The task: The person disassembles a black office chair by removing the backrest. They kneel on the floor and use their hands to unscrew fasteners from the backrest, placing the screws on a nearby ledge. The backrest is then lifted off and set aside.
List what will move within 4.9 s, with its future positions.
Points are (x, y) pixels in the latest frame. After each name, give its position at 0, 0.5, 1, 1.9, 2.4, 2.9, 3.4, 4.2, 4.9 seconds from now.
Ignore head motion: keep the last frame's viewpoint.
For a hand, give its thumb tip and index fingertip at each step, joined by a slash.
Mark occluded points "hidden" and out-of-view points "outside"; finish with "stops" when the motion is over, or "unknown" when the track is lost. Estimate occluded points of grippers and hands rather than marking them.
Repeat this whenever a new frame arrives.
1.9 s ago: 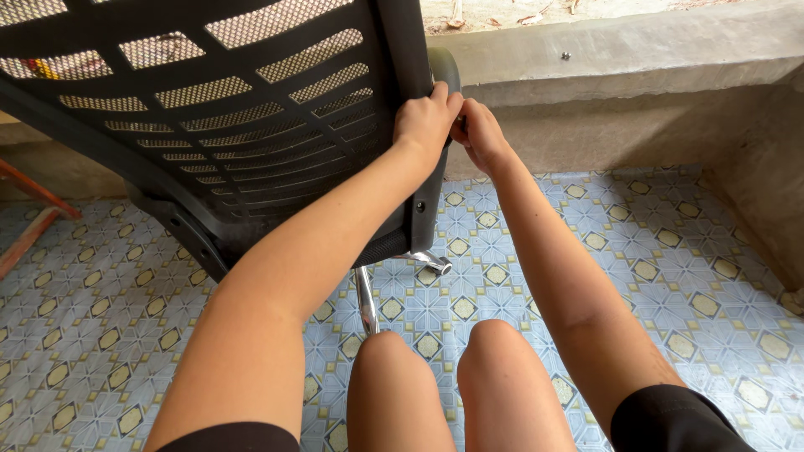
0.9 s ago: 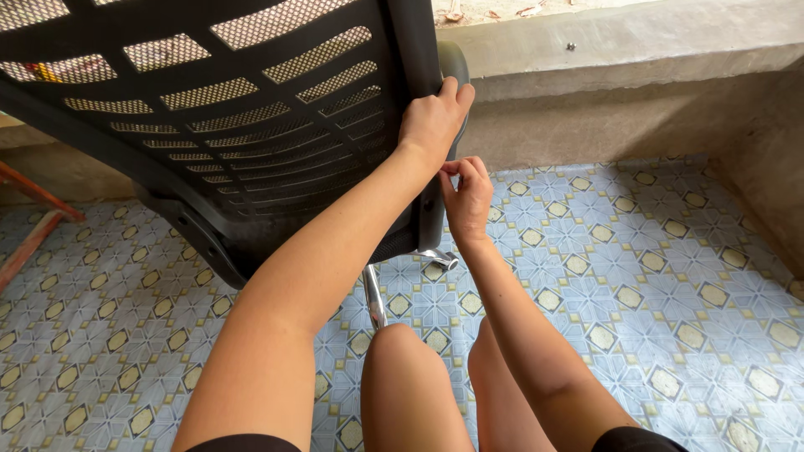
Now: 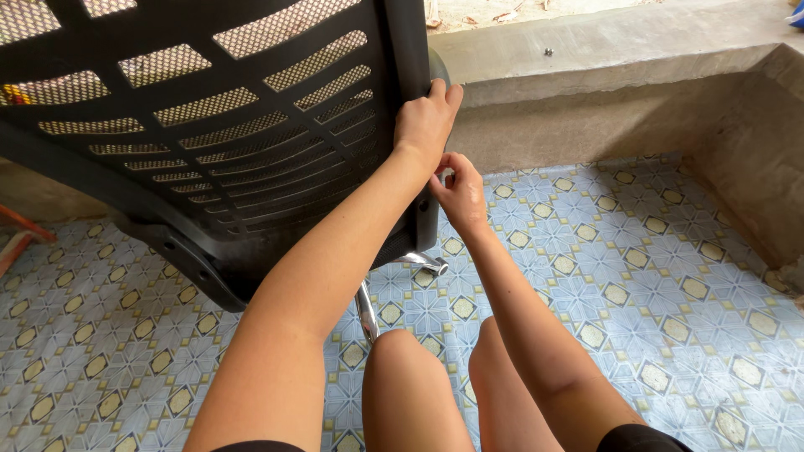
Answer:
black mesh chair backrest: (232, 119) (224, 110) (254, 108) (269, 121) (266, 111) (262, 104) (311, 133) (341, 143) (337, 139)
black office chair seat with armrests and base: (295, 261) (274, 260) (259, 249) (276, 255) (288, 249) (311, 224) (357, 164) (333, 135) (333, 134)
small silver screw: hidden hidden (476, 143) (509, 111) (523, 76) (559, 34) (559, 32) (542, 53) (542, 54)
left hand: (430, 126)/(440, 95) (435, 118)/(437, 97) (436, 137)/(431, 106) (430, 161)/(433, 123) (438, 166)/(454, 106) (405, 157)/(412, 120) (402, 159)/(424, 86) (405, 163)/(418, 95) (408, 162)/(422, 93)
right hand: (429, 174)/(437, 169) (436, 173)/(441, 169) (455, 167)/(456, 155) (480, 145)/(480, 139) (488, 125)/(494, 115) (536, 79)/(534, 79) (538, 59)/(543, 57) (531, 77)/(535, 75) (530, 82)/(537, 74)

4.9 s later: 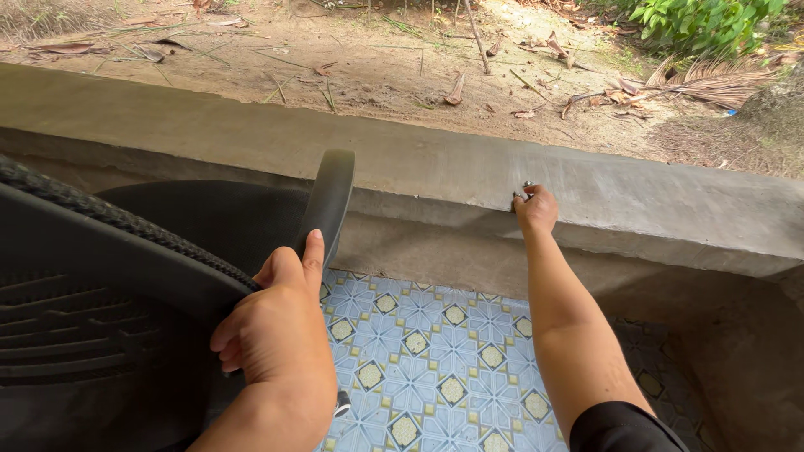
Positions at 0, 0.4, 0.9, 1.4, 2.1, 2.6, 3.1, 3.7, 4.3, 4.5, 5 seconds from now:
black mesh chair backrest: (88, 320) (89, 312) (24, 268) (35, 237) (77, 206) (79, 203) (75, 206) (80, 223) (85, 213) (85, 210) (76, 211)
black office chair seat with armrests and base: (211, 239) (220, 240) (204, 259) outside outside outside outside outside stops
L-shaped hex key: hidden hidden hidden (411, 366) (342, 388) (322, 371) (331, 357) (332, 368) (328, 368) (329, 368) (323, 373)
left hand: (235, 353)/(309, 235) (235, 361)/(309, 234) (243, 362)/(317, 232) (319, 263)/(316, 239) (363, 247)/(361, 225) (363, 254)/(366, 231) (353, 256)/(358, 235) (348, 255)/(355, 240) (348, 256)/(358, 240) stops
right hand: (516, 199)/(527, 192) (516, 202)/(546, 185) (507, 289)/(498, 295) (425, 346)/(423, 337) (328, 409)/(319, 395) (337, 387)/(331, 383) (350, 365)/(344, 363) (350, 373)/(343, 374) (347, 372)/(342, 374) (341, 378)/(337, 377) (345, 370)/(340, 366)

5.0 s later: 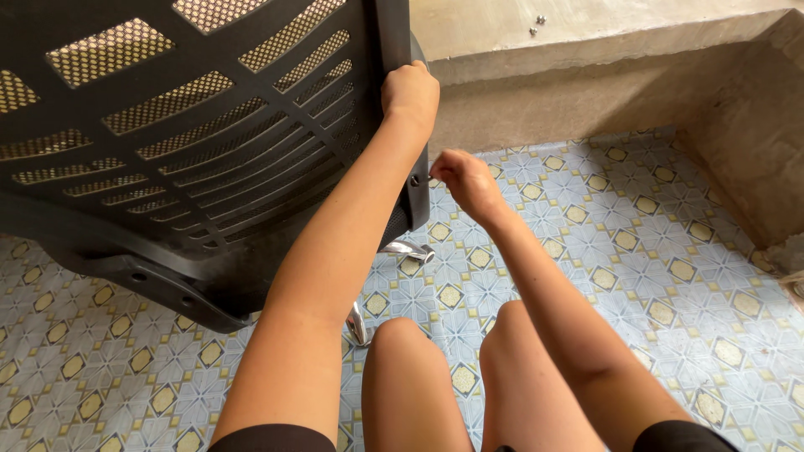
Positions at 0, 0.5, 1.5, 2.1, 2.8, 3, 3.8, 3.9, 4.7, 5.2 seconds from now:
L-shaped hex key: (425, 180) (423, 188) (416, 195) (423, 187) (409, 188) (415, 190) (425, 179) (418, 175) (417, 189) (418, 189)
right hand: (439, 172)/(436, 170) (406, 187)/(410, 180) (409, 215)/(422, 204) (438, 191)/(439, 186) (397, 209)/(399, 202) (399, 218)/(406, 211) (434, 176)/(437, 167) (418, 178)/(418, 168) (407, 215)/(408, 211) (418, 208)/(425, 201)

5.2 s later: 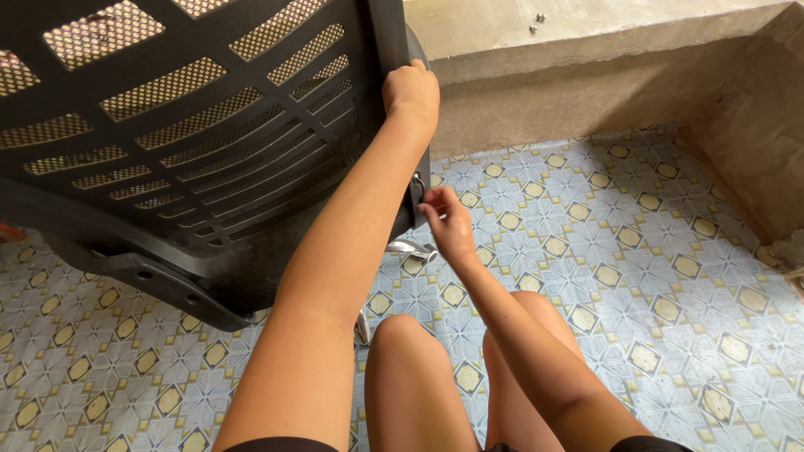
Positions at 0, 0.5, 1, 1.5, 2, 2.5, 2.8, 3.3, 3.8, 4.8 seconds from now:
L-shaped hex key: (421, 187) (429, 182) (430, 192) (432, 202) (429, 186) (422, 191) (423, 190) (426, 185) (418, 178) (421, 188)
right hand: (420, 206)/(428, 199) (444, 174)/(448, 174) (407, 195)/(413, 189) (431, 198)/(436, 199) (431, 199)/(440, 200) (425, 204)/(435, 205) (426, 201)/(434, 202) (435, 192)/(443, 191) (419, 177)/(416, 169) (412, 207)/(420, 207)

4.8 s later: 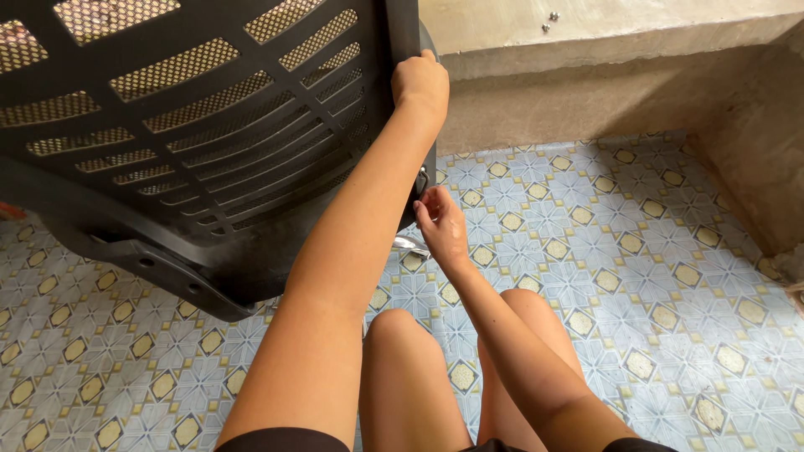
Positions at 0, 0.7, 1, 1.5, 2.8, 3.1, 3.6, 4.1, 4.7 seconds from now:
L-shaped hex key: (425, 183) (427, 183) (430, 181) (434, 170) (431, 181) (433, 171) (418, 183) (460, 195) hidden
right hand: (415, 202)/(424, 203) (423, 194)/(429, 188) (437, 193)/(441, 190) (440, 153)/(442, 148) (442, 185)/(442, 179) (445, 160)/(447, 152) (409, 196)/(418, 189) (466, 170)/(464, 173) (426, 174)/(428, 168)

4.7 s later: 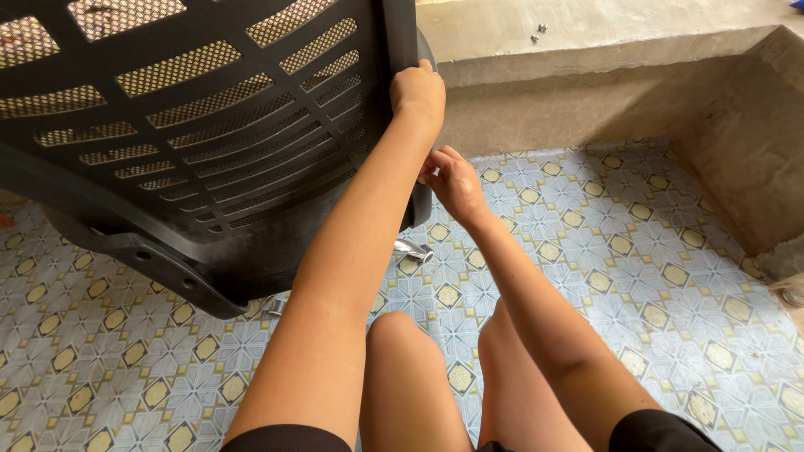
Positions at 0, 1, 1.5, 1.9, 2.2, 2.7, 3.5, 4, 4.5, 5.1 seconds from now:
black mesh chair backrest: (214, 103) (214, 105) (221, 104) (216, 98) (216, 111) (247, 124) (290, 142) (282, 155) (273, 154) (273, 154)
small silver screw: hidden (428, 175) hidden hidden hidden hidden hidden hidden hidden (509, 63)
left hand: (421, 110)/(423, 89) (421, 112)/(422, 87) (426, 105)/(425, 92) (431, 96)/(430, 87) (422, 142)/(430, 110) (274, 189)/(194, 169) (299, 186)/(267, 177) (347, 170)/(345, 176) (467, 25)/(465, 23) (515, 36)/(511, 36)
right hand: (422, 176)/(424, 171) (435, 180)/(437, 181) (484, 131)/(474, 127) (424, 15)/(418, 5) (394, 31)/(394, 21) (356, 50)/(375, 46) (389, 76)/(388, 61) (451, 81)/(457, 84) (477, 64)/(478, 68) (513, 56)/(514, 61)

